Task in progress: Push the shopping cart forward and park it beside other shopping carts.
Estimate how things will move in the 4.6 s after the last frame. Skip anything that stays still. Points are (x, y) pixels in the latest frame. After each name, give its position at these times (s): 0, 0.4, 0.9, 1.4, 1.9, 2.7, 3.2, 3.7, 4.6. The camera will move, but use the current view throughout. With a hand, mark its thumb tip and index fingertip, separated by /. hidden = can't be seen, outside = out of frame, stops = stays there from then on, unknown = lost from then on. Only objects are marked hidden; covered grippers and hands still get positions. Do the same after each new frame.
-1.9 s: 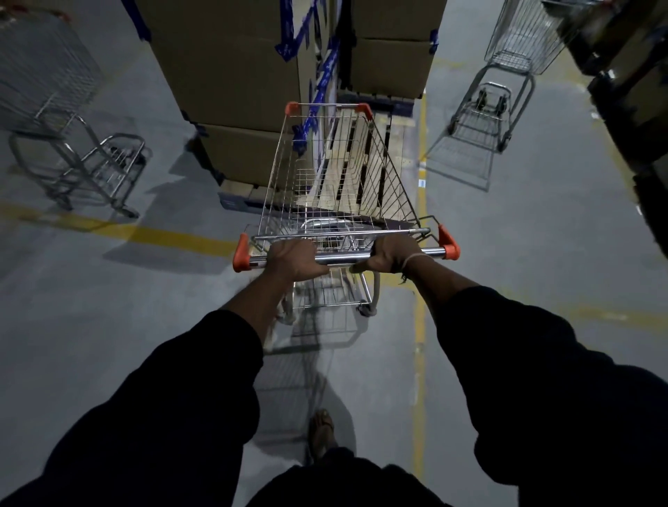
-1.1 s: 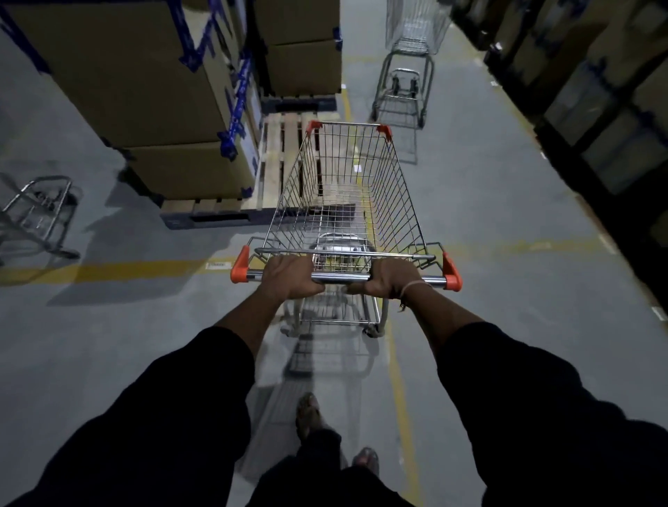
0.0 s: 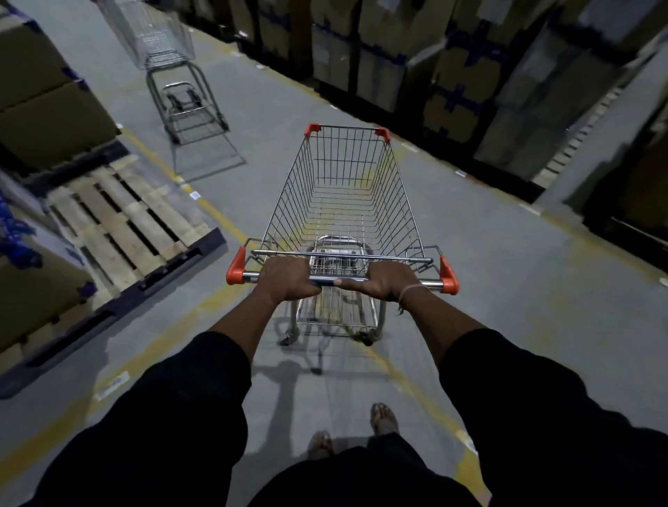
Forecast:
metal shopping cart with two orange front corners: (343, 214) (411, 225) (537, 260) outside outside outside outside outside outside
left hand: (320, 287)/(299, 282) (371, 292)/(352, 281) (470, 315)/(452, 298) (584, 347)/(564, 325) outside outside outside outside outside
right hand: (334, 281)/(370, 293) (389, 289)/(409, 296) (497, 319)/(520, 349) (625, 364)/(655, 414) outside outside outside outside outside

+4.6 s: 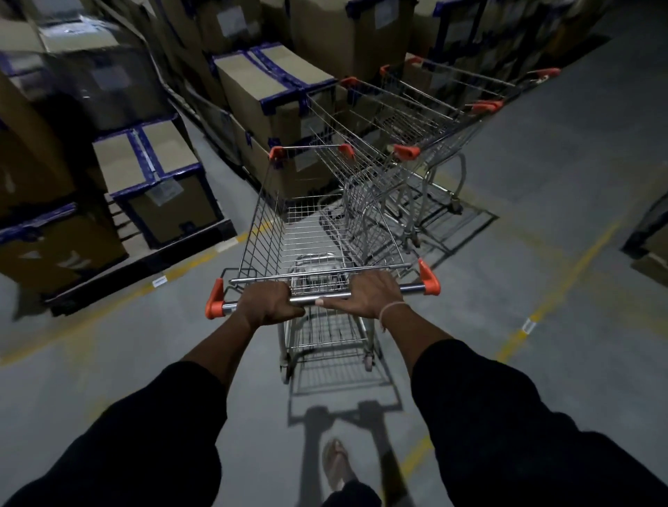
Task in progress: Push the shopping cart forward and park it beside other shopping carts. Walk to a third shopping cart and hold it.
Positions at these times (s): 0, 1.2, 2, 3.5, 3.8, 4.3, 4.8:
metal shopping cart with two orange front corners: (316, 236) (320, 149) (325, 149) (315, 149) (314, 149) (290, 194) (290, 194)
left hand: (303, 308)/(280, 303) (328, 205)/(309, 211) (338, 205)/(319, 212) (323, 202)/(309, 209) (327, 198)/(308, 199) (267, 252)/(227, 229) (94, 436)/outside
right hand: (318, 303)/(363, 304) (347, 178)/(366, 186) (359, 180)/(376, 186) (345, 179)/(362, 185) (341, 181)/(362, 185) (280, 214)/(270, 191) (122, 357)/(103, 310)

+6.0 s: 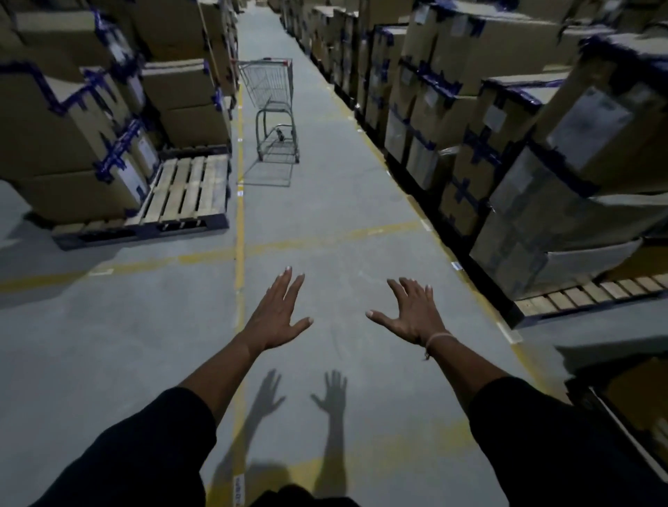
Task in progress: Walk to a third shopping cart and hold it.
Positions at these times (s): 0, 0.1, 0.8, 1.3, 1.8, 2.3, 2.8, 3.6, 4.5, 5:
metal shopping cart with one orange front corner: (271, 101) (271, 101) (271, 101) (271, 101) (271, 101) (271, 101) (271, 101) (271, 101) (285, 98) (295, 103)
left hand: (311, 317)/(300, 274) (307, 298)/(295, 259) (281, 178)/(276, 162) (285, 128)/(278, 117) (277, 105)/(270, 96) (255, 87)/(252, 80) (250, 76)/(246, 71) (254, 56)/(252, 51) (256, 66)/(252, 67) (259, 71)/(256, 71)
right hand: (370, 310)/(390, 280) (360, 288)/(378, 261) (313, 166)/(328, 158) (313, 115)/(323, 114) (296, 95)/(305, 92) (275, 83)/(285, 83) (265, 69)/(275, 71) (260, 52)/(268, 53) (261, 64)/(270, 63) (265, 69)/(274, 69)

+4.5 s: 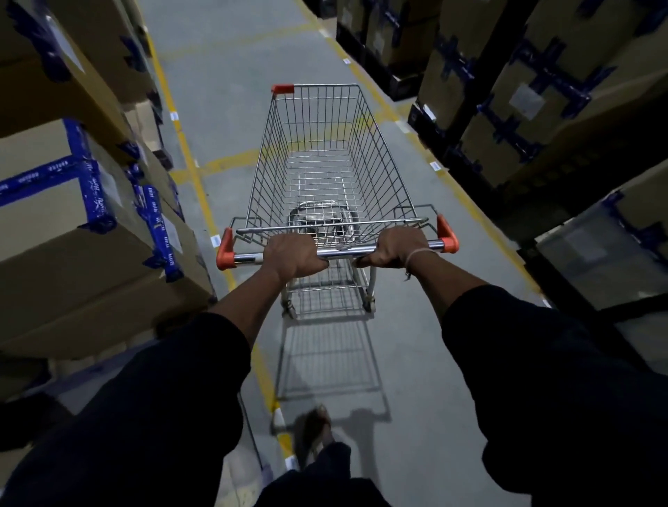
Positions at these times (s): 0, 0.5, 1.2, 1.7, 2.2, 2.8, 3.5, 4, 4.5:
metal shopping cart with one orange front corner: (326, 183) (364, 208) (464, 256) (559, 316) (647, 419) outside outside outside outside
left hand: (323, 260)/(301, 258) (364, 319)/(342, 306) (446, 383)/(423, 358) (515, 410)/(497, 374) (576, 465)/(567, 427) outside outside outside outside
right hand: (353, 263)/(390, 257) (399, 326)/(441, 329) (477, 413)/(521, 437) (541, 453)/(579, 499) outside outside outside outside unknown

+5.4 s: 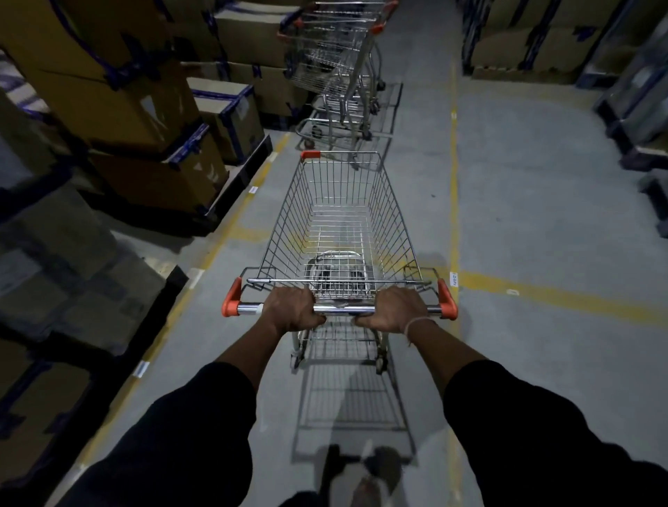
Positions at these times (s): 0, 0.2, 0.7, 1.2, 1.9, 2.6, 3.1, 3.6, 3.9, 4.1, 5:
metal shopping cart with one orange front corner: (340, 237) (349, 202) (357, 127) (367, 84) (369, 52) (352, 31) (344, 22) (342, 20) (343, 19) stops
left hand: (325, 316)/(303, 309) (334, 278)/(313, 275) (346, 195)/(328, 193) (357, 146)/(341, 146) (371, 105)/(355, 110) (362, 76)/(348, 83) (357, 63)/(344, 70) (357, 56)/(346, 62) (360, 54)/(350, 61) (361, 52)/(352, 59) (365, 52)/(357, 58)
right hand: (352, 321)/(385, 313) (358, 281)/(390, 278) (363, 192)/(386, 194) (371, 137)/(393, 142) (384, 98)/(395, 99) (372, 70)/(382, 66) (365, 55)/(374, 49) (365, 49)/(371, 45) (367, 47)/(370, 45) stops

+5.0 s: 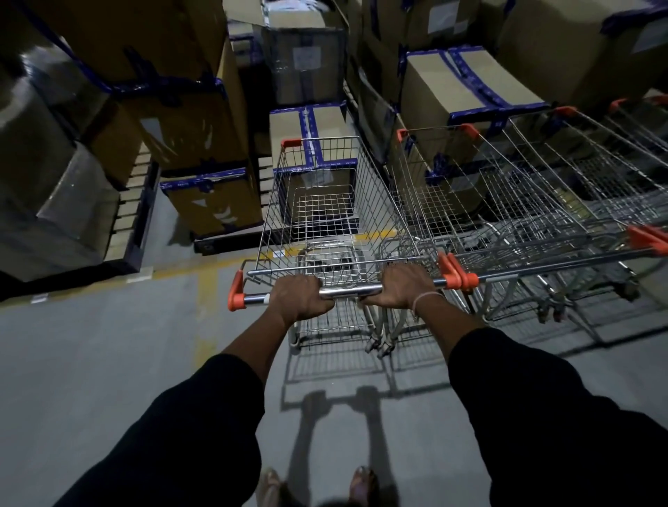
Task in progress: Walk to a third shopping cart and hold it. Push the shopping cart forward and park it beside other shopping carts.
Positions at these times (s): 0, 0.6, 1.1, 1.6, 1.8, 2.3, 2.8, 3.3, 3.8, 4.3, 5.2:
metal shopping cart with one orange front corner: (329, 225) (334, 238) (334, 238) (334, 238) hidden hidden hidden hidden hidden hidden hidden
left hand: (331, 300)/(312, 293) (360, 308)/(350, 265) (443, 363)/(457, 305) outside/(651, 462) outside outside outside unknown
right hand: (359, 302)/(396, 294) (386, 306)/(408, 266) (488, 379)/(536, 346) outside outside outside unknown

